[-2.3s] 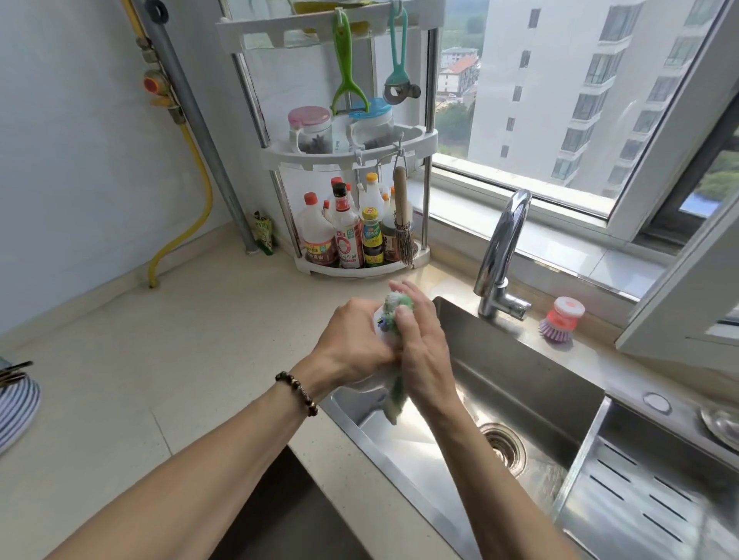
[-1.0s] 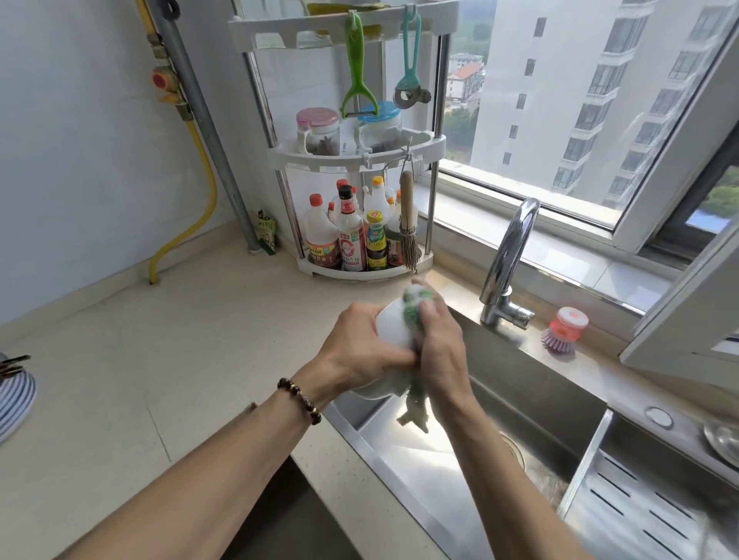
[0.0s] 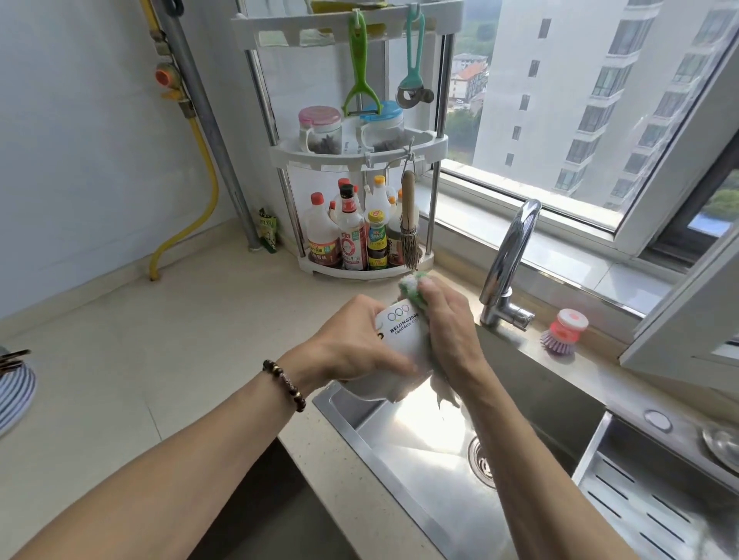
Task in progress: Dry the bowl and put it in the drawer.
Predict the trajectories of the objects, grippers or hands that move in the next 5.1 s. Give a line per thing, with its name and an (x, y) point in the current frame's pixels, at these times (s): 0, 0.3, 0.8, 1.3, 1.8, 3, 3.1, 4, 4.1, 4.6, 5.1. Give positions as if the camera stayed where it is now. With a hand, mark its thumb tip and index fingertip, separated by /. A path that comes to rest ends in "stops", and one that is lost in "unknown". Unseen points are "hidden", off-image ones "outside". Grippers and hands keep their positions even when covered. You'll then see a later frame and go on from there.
white bowl with Olympic logo and cartoon mascots: (395, 349) (405, 343) (374, 326) (357, 311) (295, 369) outside outside outside outside outside outside
green and white striped dishcloth: (425, 329) (440, 357) (407, 336) (391, 356) (333, 367) outside outside outside outside outside outside
left hand: (411, 373)/(407, 353) (423, 373)/(418, 351) (406, 315)/(388, 311) (390, 300)/(369, 302) (318, 388)/(300, 373) outside outside outside outside outside outside
right hand: (418, 276)/(399, 299) (437, 285)/(413, 295) (418, 293)/(398, 298) (413, 307)/(398, 333) (313, 296)/(287, 306) outside outside outside outside outside outside

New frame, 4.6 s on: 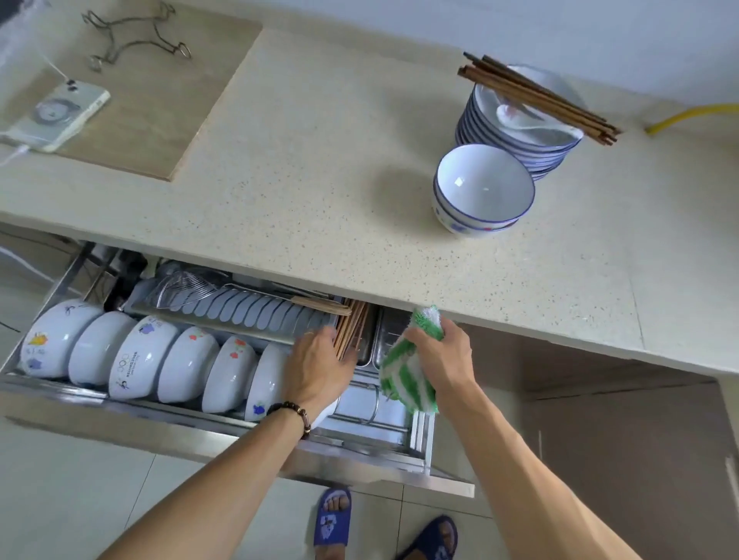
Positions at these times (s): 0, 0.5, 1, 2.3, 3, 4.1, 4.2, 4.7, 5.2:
green and white striped dishcloth: (410, 364) (525, 252) (522, 230) outside outside outside outside outside outside
blue-rimmed white bowl with red flowers: (485, 185) (485, 185) (486, 182) outside outside outside outside outside outside
left hand: (353, 344)/(335, 331) (474, 243)/(435, 180) (505, 223)/(449, 147) outside outside outside outside outside outside
right hand: (410, 333)/(417, 338) (538, 196)/(559, 215) (524, 194)/(539, 177) outside outside outside outside outside outside

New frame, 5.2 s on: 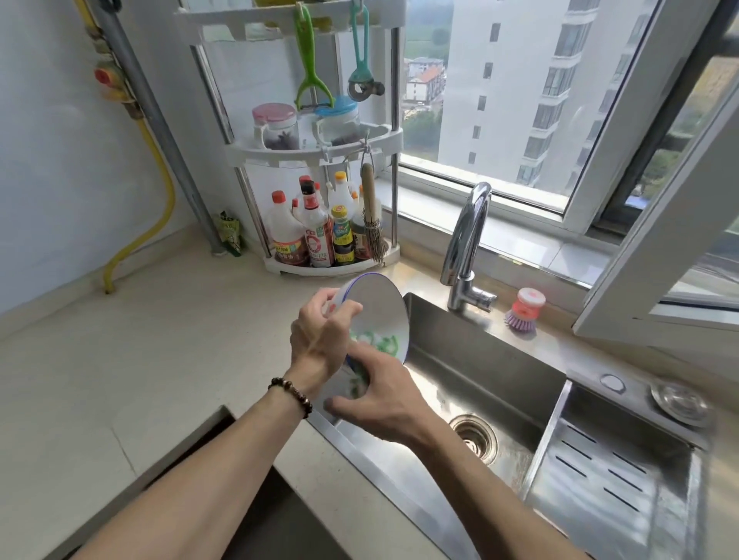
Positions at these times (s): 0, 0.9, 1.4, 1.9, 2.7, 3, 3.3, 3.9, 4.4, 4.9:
green and white striped dishcloth: (379, 345) (383, 355) (375, 344) (383, 332) (376, 330) (375, 336) (375, 342) (366, 335) (372, 340) (380, 333)
blue-rimmed white bowl with red flowers: (372, 323) (371, 354) (365, 336) (371, 322) (362, 326) (364, 328) (367, 340) (355, 326) (364, 321) (368, 307)
left hand: (357, 302)/(356, 303) (361, 329)/(368, 331) (344, 320)/(352, 305) (353, 301)/(359, 294) (342, 306)/(350, 293) (347, 308)/(356, 298) (358, 312)/(360, 316) (337, 305)/(344, 309) (347, 301)/(349, 308) (351, 292)/(348, 291)
right hand: (332, 399)/(325, 360) (387, 407)/(357, 367) (375, 391)/(340, 340) (337, 408)/(327, 334) (382, 383)/(343, 337) (370, 390)/(336, 335) (362, 409)/(337, 351) (365, 382)/(332, 335) (320, 403)/(313, 362) (357, 366)/(346, 348)

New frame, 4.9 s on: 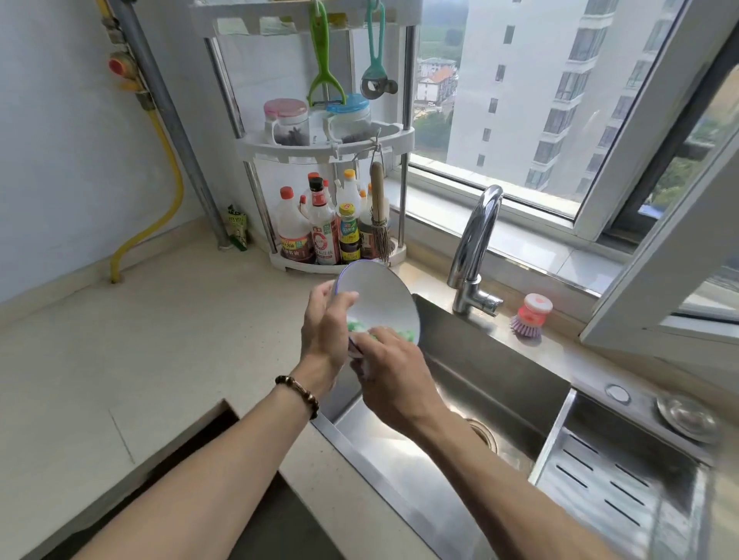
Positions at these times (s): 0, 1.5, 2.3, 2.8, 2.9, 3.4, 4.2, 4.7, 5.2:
green and white striped dishcloth: (387, 336) (379, 313) (422, 338) (435, 340) (415, 369) (421, 372) (396, 340) (412, 355) (370, 337)
blue-rimmed white bowl with red flowers: (375, 309) (361, 342) (388, 337) (383, 364) (381, 368) (395, 355) (371, 349) (367, 361) (352, 330)
left hand: (359, 293)/(355, 292) (340, 323)/(347, 326) (395, 342)/(372, 297) (398, 380)/(390, 373) (408, 370)/(405, 366) (410, 375)/(405, 368) (390, 362)/(388, 352) (380, 380)/(378, 355) (377, 340)/(368, 336)
right hand: (362, 368)/(352, 350) (398, 398)/(351, 330) (415, 378)/(408, 375) (423, 354)/(442, 298) (405, 348)/(410, 317) (413, 297)/(394, 316) (378, 295)/(367, 288) (374, 285)/(387, 316) (358, 292)/(355, 285)

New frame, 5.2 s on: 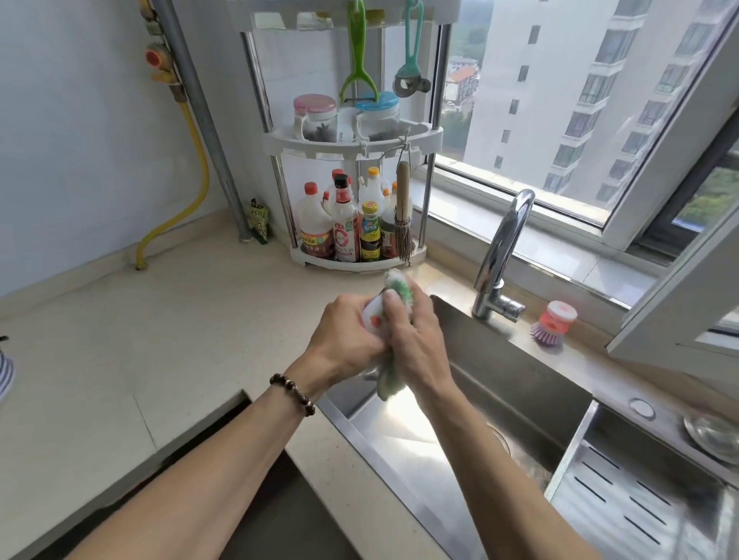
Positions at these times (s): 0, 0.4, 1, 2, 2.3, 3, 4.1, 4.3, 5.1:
green and white striped dishcloth: (394, 337) (403, 354) (455, 357) (408, 349) (408, 341) (395, 323) (455, 340) (398, 297) (368, 350)
blue-rimmed white bowl with red flowers: (376, 329) (380, 339) (402, 349) (389, 328) (388, 325) (373, 353) (404, 349) (386, 347) (325, 329)
left hand: (400, 340)/(392, 336) (398, 357)/(391, 347) (408, 378)/(409, 344) (406, 354)/(404, 333) (406, 353)/(403, 326) (392, 352)/(396, 338) (420, 370)/(418, 340) (411, 347)/(410, 332) (339, 301)/(319, 298)
right hand: (385, 291)/(380, 284) (400, 291)/(378, 304) (430, 284)/(410, 305) (405, 283)/(392, 290) (393, 281)/(387, 284) (375, 295)/(373, 289) (415, 264)/(412, 294) (390, 277)/(381, 289) (373, 289)/(349, 297)

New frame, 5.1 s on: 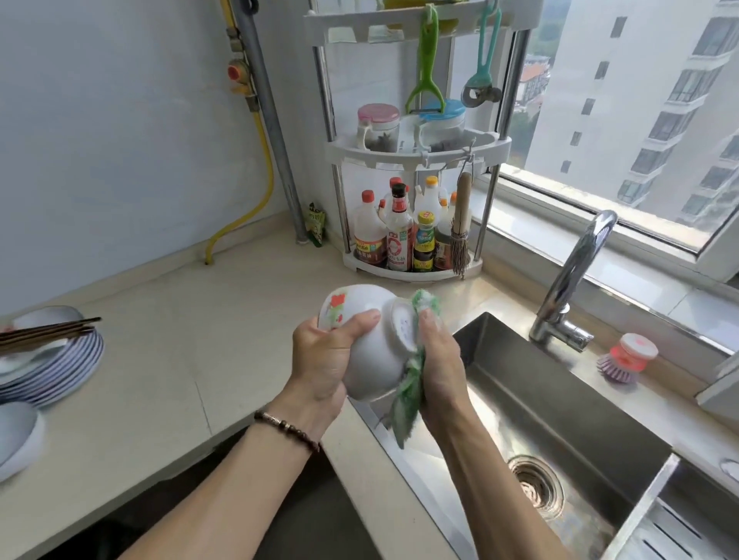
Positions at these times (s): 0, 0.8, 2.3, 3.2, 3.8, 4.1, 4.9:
green and white striped dishcloth: (413, 369) outside outside (10, 541) (40, 460) (27, 455) (270, 419)
blue-rimmed white bowl with red flowers: (369, 341) (56, 538) outside outside outside outside hidden
blue-rimmed white bowl with blue flowers: (14, 440) (14, 440) (14, 440) (14, 440) (1, 449) outside (235, 364)
left hand: (388, 319)/(368, 312) outside outside outside (2, 477)/outside outside (186, 355)/(207, 364)
right hand: (423, 308)/(398, 313) outside outside outside/(31, 482) (25, 440)/(26, 437) (12, 431)/(10, 430) (249, 366)/(276, 374)

